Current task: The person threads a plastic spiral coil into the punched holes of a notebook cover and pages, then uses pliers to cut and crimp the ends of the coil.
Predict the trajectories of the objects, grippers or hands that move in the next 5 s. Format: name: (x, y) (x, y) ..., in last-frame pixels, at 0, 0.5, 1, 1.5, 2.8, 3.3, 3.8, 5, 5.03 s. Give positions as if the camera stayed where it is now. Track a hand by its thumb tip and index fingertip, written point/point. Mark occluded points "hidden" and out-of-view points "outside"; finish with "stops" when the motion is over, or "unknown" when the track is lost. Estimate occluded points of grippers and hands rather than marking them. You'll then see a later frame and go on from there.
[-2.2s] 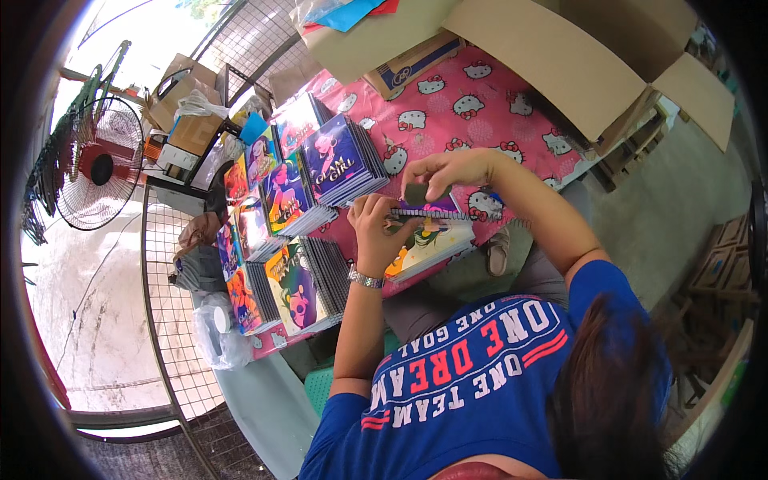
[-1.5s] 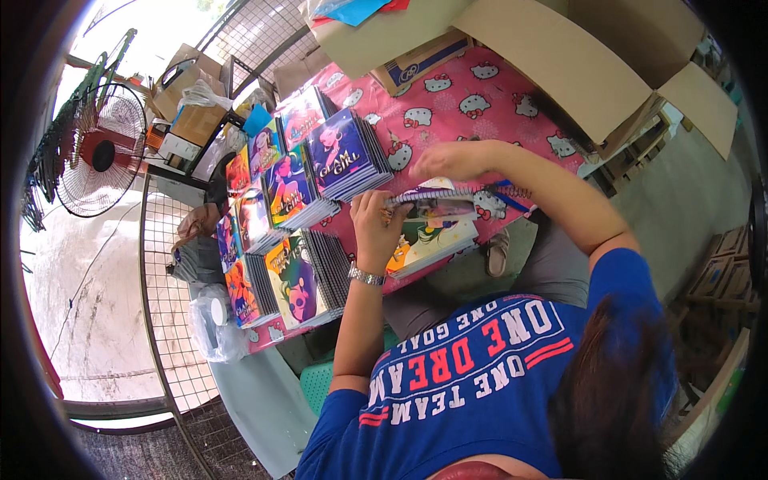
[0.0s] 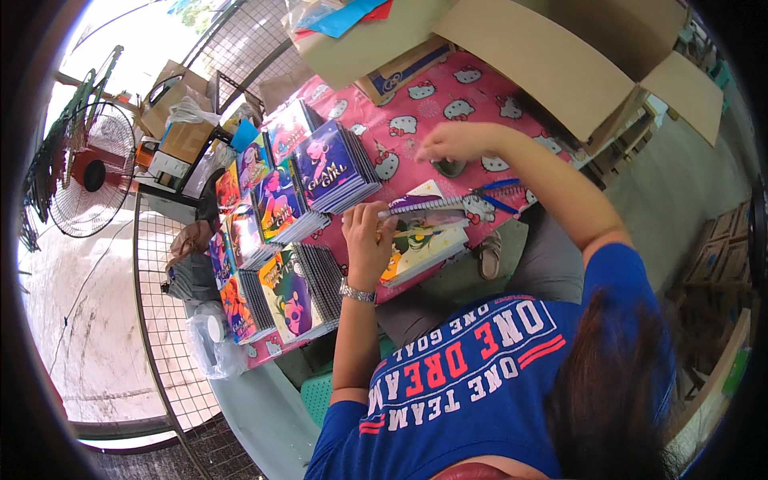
blue-handled pliers: (494, 194) (494, 194) (494, 194) (494, 194) (494, 194) (487, 206) (364, 270) (486, 200) (486, 200)
dark rubber grip pad: (450, 167) (450, 167) (450, 167) (415, 155) (415, 162) (451, 157) stops
yellow Glam Girl notebook: (422, 215) (403, 222) (394, 234) (409, 225) (415, 215) (380, 209) (386, 202) (285, 293) (284, 292)
black spiral coil: (444, 202) (394, 214) (417, 213) (436, 213) (413, 199) (366, 192) (372, 196) (305, 283) (304, 283)
left hand: (394, 221)/(383, 207) (386, 224)/(378, 215) (386, 227)/(376, 217) (385, 231)/(363, 221) (376, 220)/(364, 213) (360, 225)/(362, 227) (363, 233)/(359, 222) (272, 324)/(264, 322) (273, 313)/(265, 311)
right hand: (417, 165)/(417, 166) (413, 215)/(395, 208) (386, 226)/(394, 215) (421, 175)/(420, 162) (417, 177)/(423, 160) (500, 216)/(499, 188) (403, 263)/(385, 229) (539, 115)/(541, 105) (539, 113)/(540, 103)

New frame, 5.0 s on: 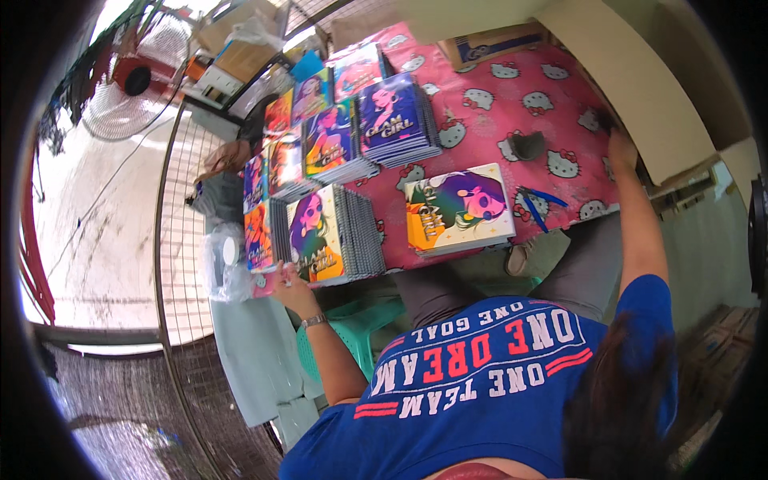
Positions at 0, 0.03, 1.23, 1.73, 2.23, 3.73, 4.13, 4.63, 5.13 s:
dark rubber grip pad: (527, 146) (527, 146) (527, 146) (527, 146) (527, 146) (502, 181) (478, 177) (505, 159) (524, 146)
yellow Glam Girl notebook: (458, 206) (458, 206) (426, 189) (427, 189) (422, 196) (454, 204) (454, 202) (458, 200) (454, 192)
black spiral coil: hidden hidden (490, 180) (486, 187) hidden (525, 214) (510, 205) (500, 200) (453, 181)
left hand: (291, 262)/(283, 258) (296, 251)/(288, 247) (459, 192)/(456, 181) (466, 193)/(460, 181) (471, 202)/(470, 186) (482, 210)/(462, 193) (459, 201)/(440, 185) (453, 197)/(439, 181) (452, 191)/(437, 159)
right hand: (610, 134)/(615, 126) (611, 133)/(615, 124) (497, 187)/(489, 174) (493, 194)/(484, 182) (484, 172)/(481, 158) (497, 200)/(475, 188) (484, 190)/(461, 180) (476, 163)/(469, 149) (467, 185)/(472, 169)

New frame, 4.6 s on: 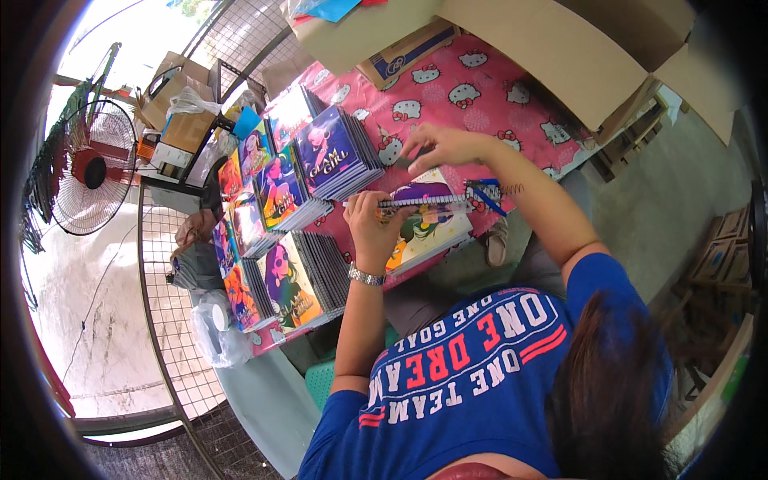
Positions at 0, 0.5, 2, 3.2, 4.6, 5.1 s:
blue-handled pliers: (484, 193) (484, 193) (484, 193) (484, 193) (370, 243) (481, 195)
dark rubber grip pad: (440, 159) (459, 141) (452, 149) (398, 190) (466, 140) (466, 140)
yellow Glam Girl notebook: (410, 210) (403, 207) (412, 217) (418, 212) (407, 182) (263, 289)
black spiral coil: (451, 198) (398, 197) (446, 212) (425, 202) (390, 173) (288, 279)
left hand: (406, 209)/(387, 197) (403, 203)/(381, 177) (403, 219)/(393, 208) (385, 210)/(374, 200) (367, 215)/(365, 207) (242, 238)/(247, 229)
right hand: (418, 170)/(411, 158) (415, 194)/(415, 177) (454, 160)/(460, 146) (411, 195)/(392, 188) (392, 243)/(386, 220) (493, 195)/(488, 176)

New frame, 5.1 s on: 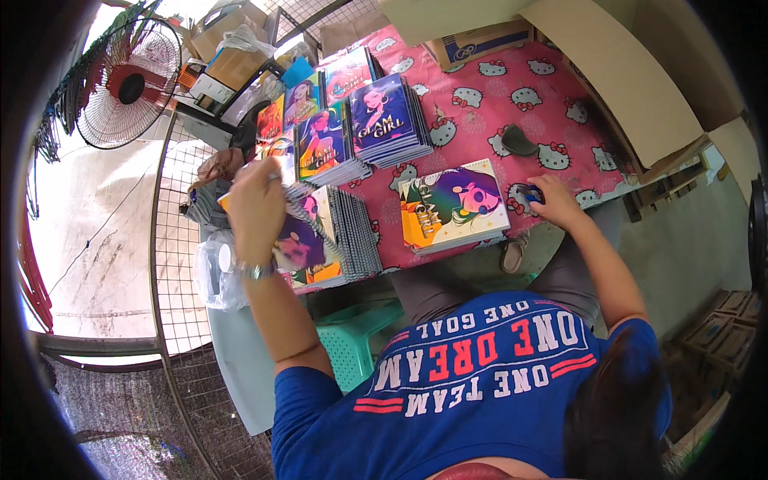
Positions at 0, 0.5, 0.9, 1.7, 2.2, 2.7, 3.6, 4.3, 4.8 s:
blue-handled pliers: (533, 196) (556, 200) stops
dark rubber grip pad: (518, 142) (518, 142) (518, 142) (518, 142) (518, 142) (518, 142) (510, 136) (505, 181) (490, 182)
yellow Glam Girl notebook: (292, 238) (310, 233) stops
yellow Glam Girl notebook: (452, 204) (452, 204) (452, 204) (449, 193) (427, 192) (430, 194) (432, 189) (451, 199) (454, 196)
black spiral coil: hidden hidden hidden (524, 165) (486, 184) (489, 189) (500, 208) (515, 214) (523, 209)
left hand: (276, 181)/(283, 174) (309, 242)/(296, 225) (304, 241)/(292, 226) (438, 168)/(437, 155) (467, 197)/(462, 186) (471, 192)/(469, 181) (479, 203)/(473, 190) (480, 211)/(469, 190) (480, 209)/(462, 186)
right hand: (531, 201)/(530, 182) (589, 126)/(594, 115) (597, 110)/(596, 97) (519, 171)/(519, 157) (496, 190)/(486, 176) (503, 197)/(489, 182) (502, 146)/(517, 135) (509, 196)/(485, 187) (498, 195)/(478, 183)

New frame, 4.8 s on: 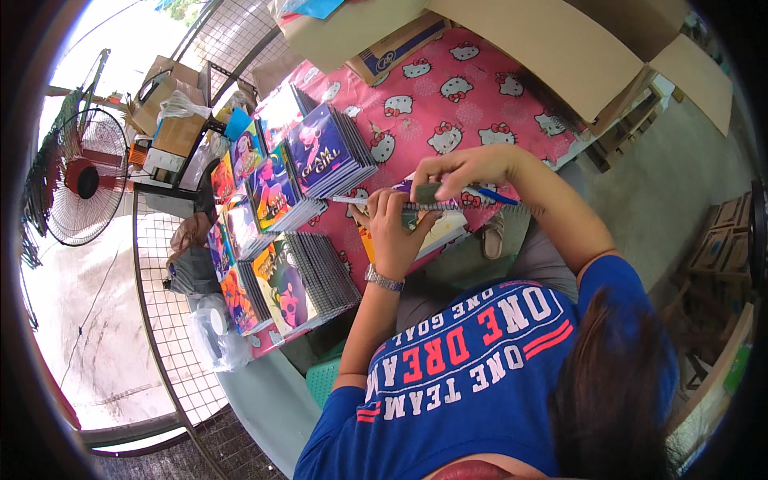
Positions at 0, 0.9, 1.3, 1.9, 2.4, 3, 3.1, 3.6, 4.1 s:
blue-handled pliers: (493, 194) (493, 194) (493, 194) (493, 194) (483, 191) (370, 244) (372, 245) (487, 191) (487, 191)
dark rubber grip pad: (427, 192) (413, 188) (389, 191) (450, 137) (455, 146) stops
yellow Glam Girl notebook: (402, 212) (410, 211) (419, 209) (423, 189) (408, 177) (408, 180) (402, 184) (284, 288) (283, 286)
black spiral coil: (470, 206) (445, 206) (437, 200) (414, 172) (395, 158) (394, 169) (390, 175) (305, 276) (303, 275)
left hand: (431, 217)/(406, 201) (415, 213)/(392, 198) (385, 210)/(373, 198) (375, 203)/(367, 197) (364, 203)/(361, 199) (373, 215)/(367, 203) (361, 223)/(355, 212) (272, 329)/(265, 325) (276, 327)/(270, 325)
right hand: (440, 201)/(420, 194) (423, 197)/(405, 190) (398, 192)/(381, 189) (443, 155)/(440, 128) (477, 200)/(476, 171) (395, 240)/(390, 220) (398, 237)/(392, 225) (484, 161)/(486, 148) (534, 87)/(536, 80)

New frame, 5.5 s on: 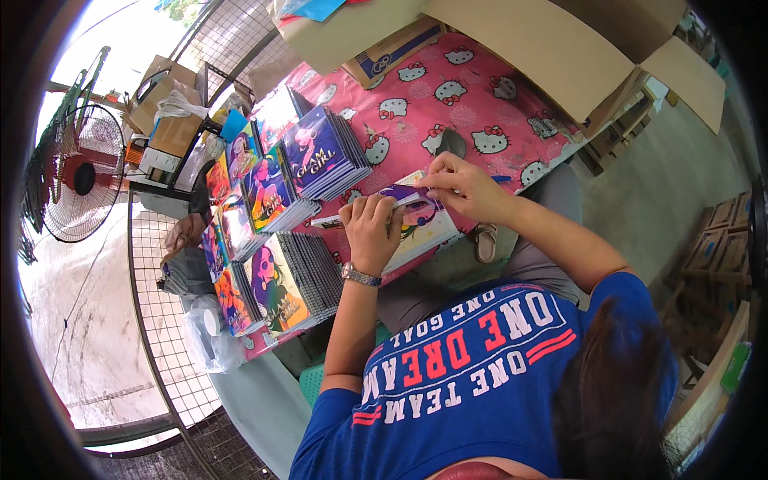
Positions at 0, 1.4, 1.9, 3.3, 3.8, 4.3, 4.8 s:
dark rubber grip pad: (451, 144) (451, 144) (447, 134) (435, 192) (404, 198) (394, 196) (391, 186)
yellow Glam Girl notebook: (366, 215) (370, 211) (369, 213) (390, 218) (393, 219) (404, 218) (413, 215)
black spiral coil: (420, 192) (428, 193) (440, 203) (457, 220) (449, 211) (429, 212) (432, 207)
left hand: (401, 209)/(393, 202) (411, 199)/(399, 191) (424, 208)/(417, 198) (422, 223)/(401, 206) (407, 218)/(387, 205) (403, 220)/(381, 207) (384, 215)/(370, 205)
right hand: (434, 194)/(420, 184) (437, 195)/(427, 187) (439, 173)/(434, 158) (446, 205)/(415, 204) (419, 200)/(403, 193) (409, 204)/(393, 201) (389, 198)/(373, 199)

